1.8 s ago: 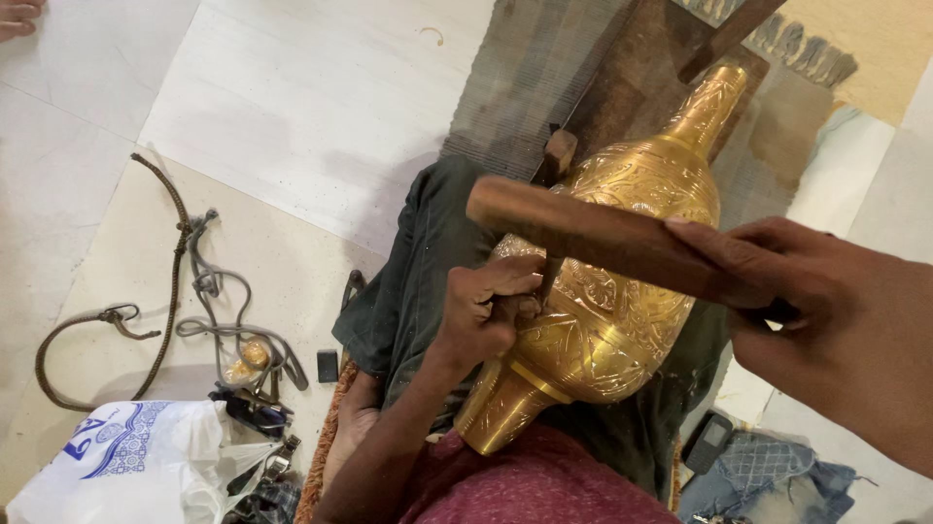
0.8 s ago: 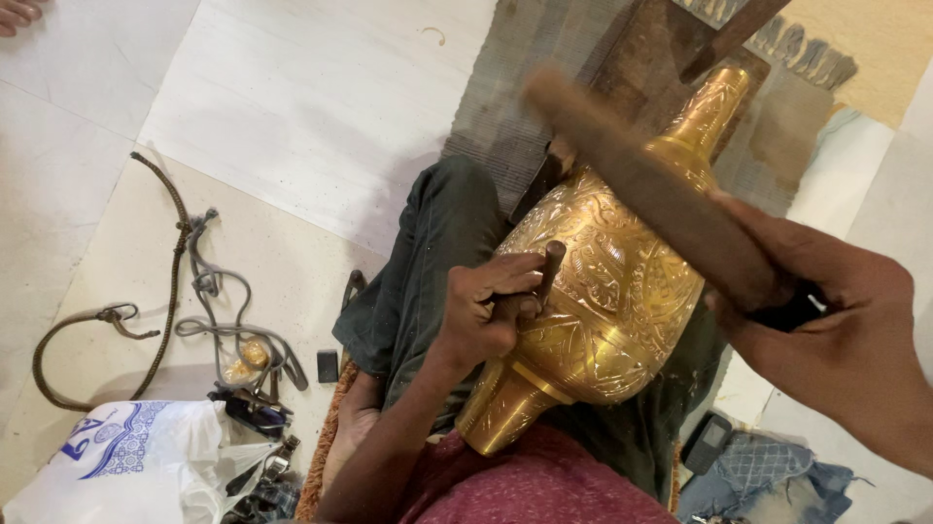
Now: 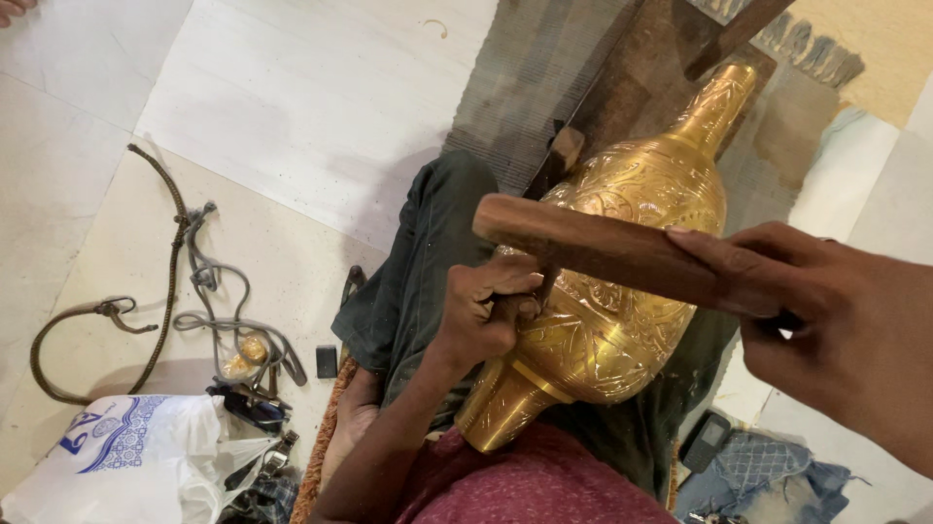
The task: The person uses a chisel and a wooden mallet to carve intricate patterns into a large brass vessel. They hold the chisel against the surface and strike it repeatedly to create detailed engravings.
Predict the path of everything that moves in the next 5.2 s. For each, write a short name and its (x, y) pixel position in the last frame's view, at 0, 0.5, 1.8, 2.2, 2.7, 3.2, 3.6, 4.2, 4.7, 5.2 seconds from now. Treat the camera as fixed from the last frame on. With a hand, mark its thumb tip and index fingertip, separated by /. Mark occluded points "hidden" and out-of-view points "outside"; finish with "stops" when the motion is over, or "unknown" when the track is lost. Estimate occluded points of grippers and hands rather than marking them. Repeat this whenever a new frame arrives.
wooden mallet stick: (633, 259) (645, 261) (659, 253) (650, 261) (637, 263) (637, 258) (642, 272) (769, 342) (725, 401) (710, 291)
small metal chisel: (548, 285) (547, 290) (547, 284) (543, 285) (541, 287) (545, 291) (538, 293) (500, 242) (570, 241) (594, 270)
left hand: (520, 302)/(542, 273) (517, 301)/(539, 277) (524, 296)/(535, 280) (531, 298)/(538, 285) (532, 296)/(539, 282) (520, 291)/(540, 286) (512, 296)/(535, 275) (508, 271)/(504, 228) (555, 277)/(570, 224) (560, 292)/(592, 252)
right hand: (756, 334)/(703, 237) (766, 331)/(688, 239) (766, 339)/(725, 231) (772, 338)/(700, 235) (757, 341)/(699, 236) (762, 332)/(699, 234) (758, 347)/(706, 240) (697, 383)/(708, 373) (640, 455)/(660, 446) (657, 384)/(680, 364)

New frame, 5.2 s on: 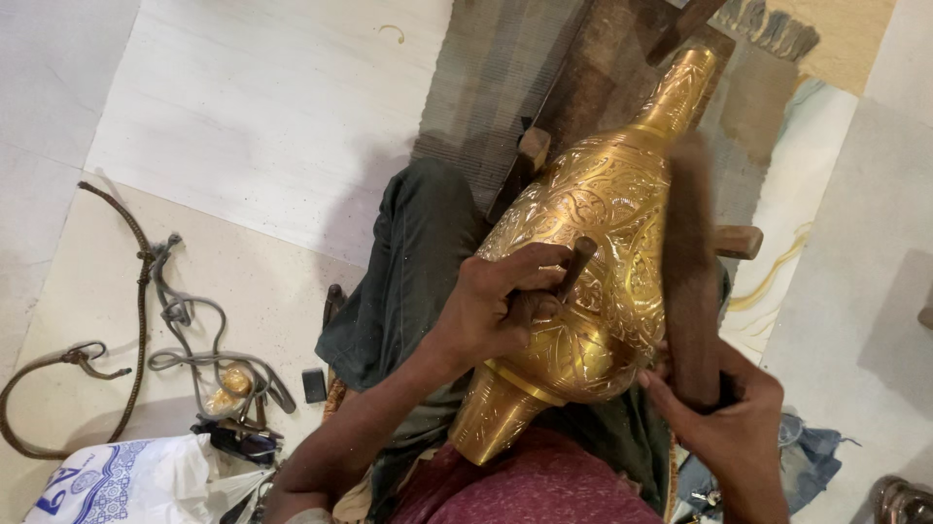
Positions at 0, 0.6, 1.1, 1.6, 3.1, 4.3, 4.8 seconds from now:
wooden mallet stick: (691, 277) (633, 201) (653, 206) (641, 239) (679, 280) (697, 315) (829, 326)
small metal chisel: (574, 269) (578, 264) (582, 267) (581, 278) (593, 294) (594, 304) (603, 310)
left hand: (542, 294)/(570, 252) (522, 305)/(568, 246) (525, 319)/(574, 247) (549, 317)/(580, 249) (544, 311)/(600, 264) (533, 306)/(600, 278) (528, 304)/(594, 279)
right hand: (648, 375)/(668, 353) (723, 315)/(727, 273) (718, 335)/(714, 281) (729, 335)/(729, 287) (735, 371)/(746, 331) (743, 404)/(765, 380) (742, 401)/(776, 374)

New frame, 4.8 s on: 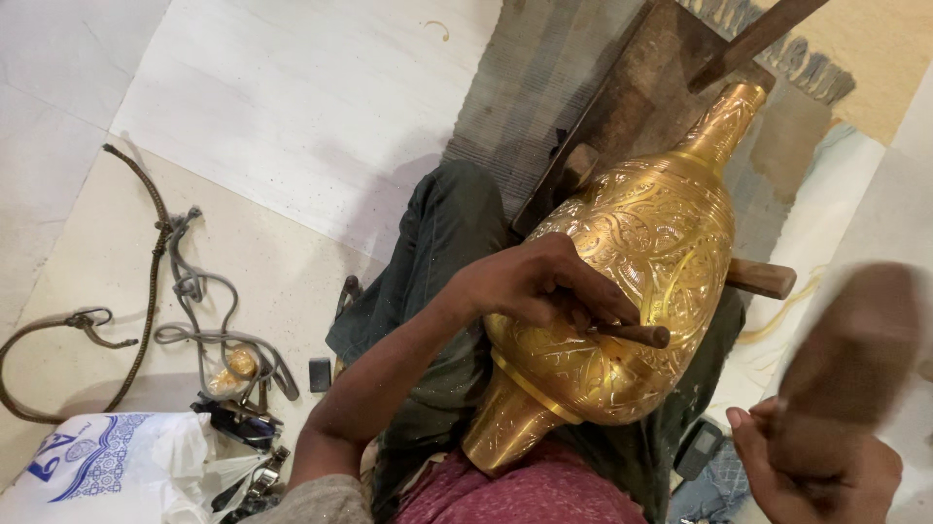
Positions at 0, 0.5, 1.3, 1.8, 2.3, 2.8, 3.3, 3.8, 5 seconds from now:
wooden mallet stick: (845, 371) (709, 348) (719, 189) (657, 187) (630, 228) (632, 260) (793, 174) (728, 179) (658, 249)
small metal chisel: (630, 333) (613, 325) (584, 281) (587, 282) (589, 287) (588, 291) (591, 286) (597, 286) (604, 300)
left hand: (552, 319)/(625, 301) (558, 326)/(622, 302) (546, 298)/(584, 264) (552, 300)/(587, 269) (544, 300)/(588, 276) (547, 301)/(589, 286) (544, 299)/(590, 266) (547, 301)/(598, 269) (556, 309)/(603, 280)
right hand: (750, 436)/(786, 412) (737, 460)/(767, 415) (719, 372)/(725, 307) (726, 350)/(724, 291) (722, 351)/(731, 295) (736, 378)/(733, 297) (727, 351)/(730, 303) (737, 350)/(750, 301) (718, 369)/(728, 284)

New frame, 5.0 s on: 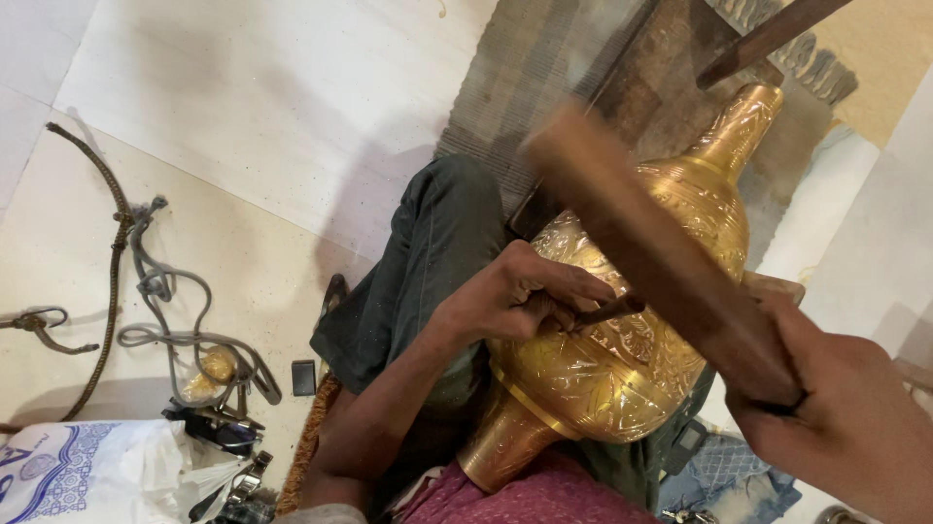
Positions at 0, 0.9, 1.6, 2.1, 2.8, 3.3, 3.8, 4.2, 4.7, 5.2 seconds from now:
wooden mallet stick: (665, 259) (734, 270) (746, 293) (751, 289) (693, 287) (684, 285) (744, 262) (780, 239) (673, 270) (766, 208)
small metal chisel: (608, 311) (609, 318) (610, 320) (616, 320) (606, 315) (601, 313) (605, 305) (602, 300) (595, 300) (591, 300)
left hand: (556, 317)/(609, 292) (535, 304)/(600, 301) (548, 306)/(608, 298) (546, 307)/(605, 299) (547, 304)/(610, 291) (545, 300)/(603, 293) (551, 308)/(594, 290) (551, 302)/(594, 285) (545, 300)/(596, 282) (548, 293)/(592, 284)
right hand: (723, 387)/(736, 299) (768, 395)/(782, 356) (750, 406)/(772, 352) (747, 402)/(762, 361) (760, 411)/(774, 357) (762, 404)/(785, 357) (762, 409)/(781, 356) (757, 395)/(777, 343) (758, 387)/(762, 311) (741, 371)/(757, 317)

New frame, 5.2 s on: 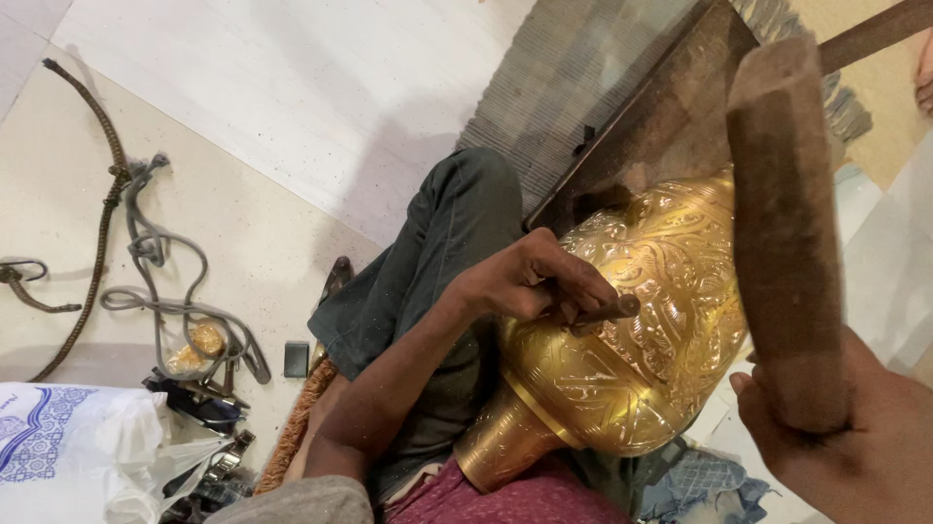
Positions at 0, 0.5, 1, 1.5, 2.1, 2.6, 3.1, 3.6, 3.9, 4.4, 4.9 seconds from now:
wooden mallet stick: (789, 240) (698, 355) (660, 431) (660, 392) (661, 372) (666, 407) (637, 416) (647, 427) (664, 426) (685, 424) (687, 434)
small metal chisel: (605, 311) (547, 249) (397, 198) (435, 217) (496, 173) (734, 381) (691, 391) (686, 398) (690, 402) (683, 392) (683, 394)
left hand: (559, 299)/(609, 296) (550, 258)/(565, 250) (414, 222)/(400, 182) (447, 219)/(454, 207) (495, 203)/(519, 173) (695, 410)/(741, 362) (656, 395)/(705, 381) (652, 394)/(687, 391) (655, 393)/(694, 395) (640, 394)/(680, 386) (641, 392)/(685, 390)
right hand: (745, 396)/(766, 345) (744, 459)/(780, 429) (610, 444)/(608, 432) (611, 394)/(602, 375) (616, 387)/(605, 376) (616, 436)/(625, 415) (602, 462)/(637, 442) (618, 488)/(661, 444) (627, 496)/(668, 450) (655, 488)/(698, 438) (642, 487)/(685, 439)

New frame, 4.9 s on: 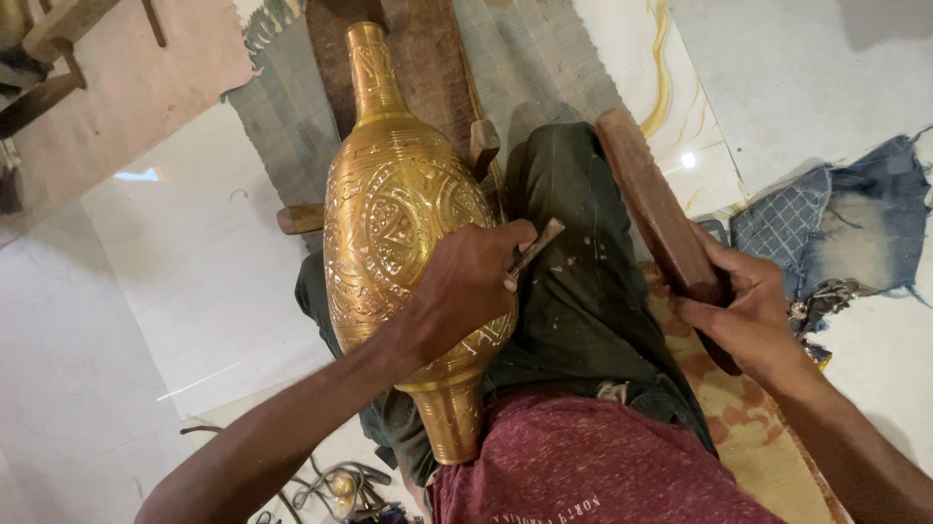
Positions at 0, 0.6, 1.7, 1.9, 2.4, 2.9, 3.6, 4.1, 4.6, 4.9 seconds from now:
wooden mallet stick: (666, 230) (664, 228) (633, 261) (638, 264) (670, 260) (638, 258) (630, 266) (681, 245) (633, 274) (651, 259)
small metal chisel: (535, 247) (533, 248) (535, 252) (532, 252) (535, 255) (532, 255) (530, 258) (525, 257) stops
left hand: (504, 283)/(525, 247) (504, 283)/(527, 246) (500, 278)/(529, 245) (500, 282)/(522, 252) (500, 281)/(528, 247) (502, 282)/(517, 257) (496, 281)/(517, 258) (489, 288)/(509, 263) (488, 289)/(515, 258) (485, 294)/(512, 259)
right hand: (682, 311)/(667, 236) (679, 311)/(671, 235) (674, 334)/(666, 257) (678, 332)/(661, 254) (677, 338)/(670, 258) (666, 333)/(658, 255) (672, 335)/(669, 259) (662, 340)/(664, 265) (660, 344)/(658, 267) (661, 339)/(667, 263)

